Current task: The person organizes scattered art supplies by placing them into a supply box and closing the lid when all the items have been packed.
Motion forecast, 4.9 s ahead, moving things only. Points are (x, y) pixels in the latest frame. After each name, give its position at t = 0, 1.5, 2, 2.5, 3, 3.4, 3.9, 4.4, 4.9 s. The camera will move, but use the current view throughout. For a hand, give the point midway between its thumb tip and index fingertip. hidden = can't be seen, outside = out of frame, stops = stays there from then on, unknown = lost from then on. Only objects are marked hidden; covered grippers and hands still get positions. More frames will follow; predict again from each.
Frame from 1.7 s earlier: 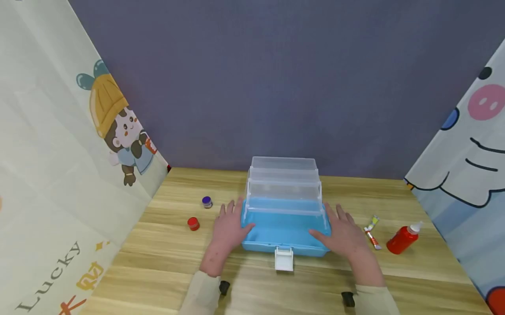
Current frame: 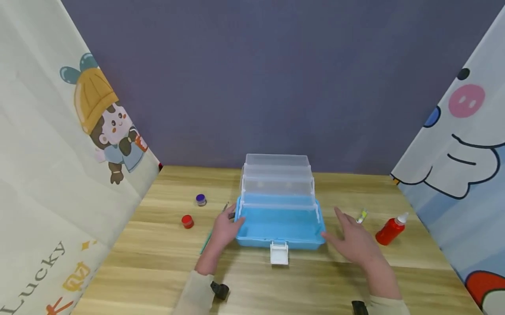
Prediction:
red squeeze bottle with white nozzle: (391, 230) (391, 230) (392, 228) (392, 227) (387, 218) (374, 207) (349, 198) (330, 194) (303, 199)
right hand: (333, 222) (404, 233) (401, 228) (401, 229) (395, 219) (381, 205) (355, 198) (333, 195) (305, 202)

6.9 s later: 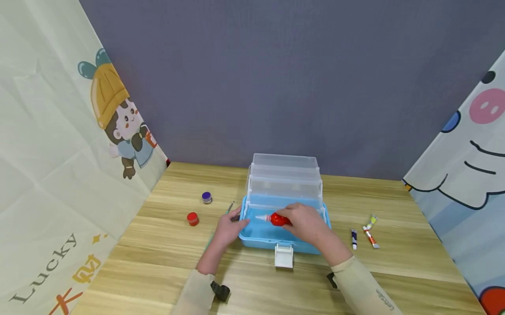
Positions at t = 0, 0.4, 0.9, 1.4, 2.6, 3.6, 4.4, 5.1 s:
red squeeze bottle with white nozzle: (279, 220) (279, 220) (280, 227) (285, 236) stops
right hand: (282, 224) (282, 224) (287, 220) (305, 224) (354, 232) (359, 238) (361, 244) (362, 243)

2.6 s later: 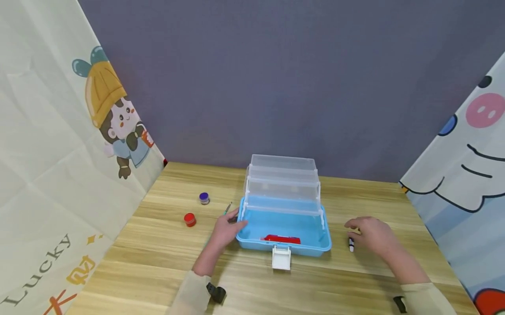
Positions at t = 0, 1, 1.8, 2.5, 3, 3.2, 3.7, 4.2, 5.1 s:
purple paint tube: (351, 242) (352, 242) (348, 239) (347, 238) (348, 224) (345, 217) (330, 201) (311, 189) (305, 191)
right hand: (351, 234) (356, 240) (358, 246) (359, 244) (360, 231) (357, 225) (341, 207) (322, 195) (316, 196)

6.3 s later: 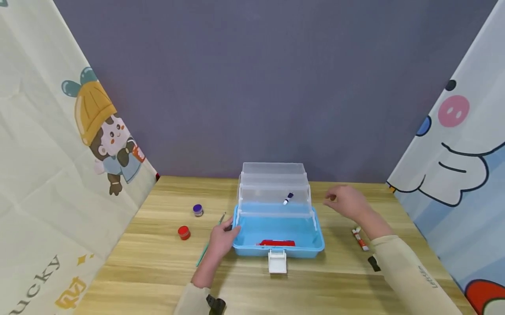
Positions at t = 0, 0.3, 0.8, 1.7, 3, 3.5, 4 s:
orange paint tube: (361, 241) (361, 241) (361, 241) (361, 241) (357, 238) (356, 237) (352, 234)
right hand: (327, 203) (333, 205) (347, 211) (362, 235) (370, 246) (371, 244) (368, 242)

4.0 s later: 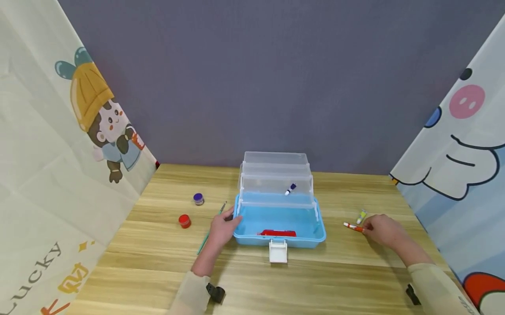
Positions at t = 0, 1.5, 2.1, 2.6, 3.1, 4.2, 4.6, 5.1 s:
orange paint tube: (353, 227) (333, 199) (319, 193) (310, 191) (300, 188) (299, 203) stops
right hand: (369, 234) (346, 204) (332, 197) (323, 195) (311, 191) (316, 183) (334, 187) (356, 197)

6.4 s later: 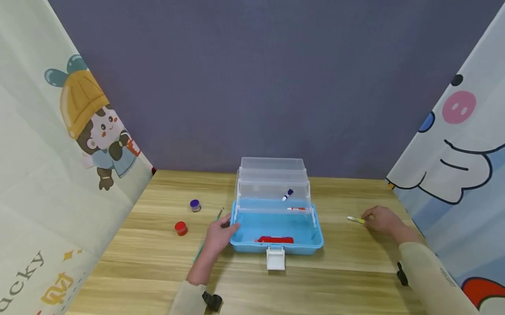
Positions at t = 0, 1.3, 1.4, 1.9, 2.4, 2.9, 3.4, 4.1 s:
yellow paint tube: (357, 220) (349, 211) (347, 209) (331, 198) (315, 191) (304, 191) (298, 190) (297, 192)
right hand: (369, 223) (361, 217) (358, 216) (344, 204) (327, 196) (316, 193) (309, 193) (308, 196)

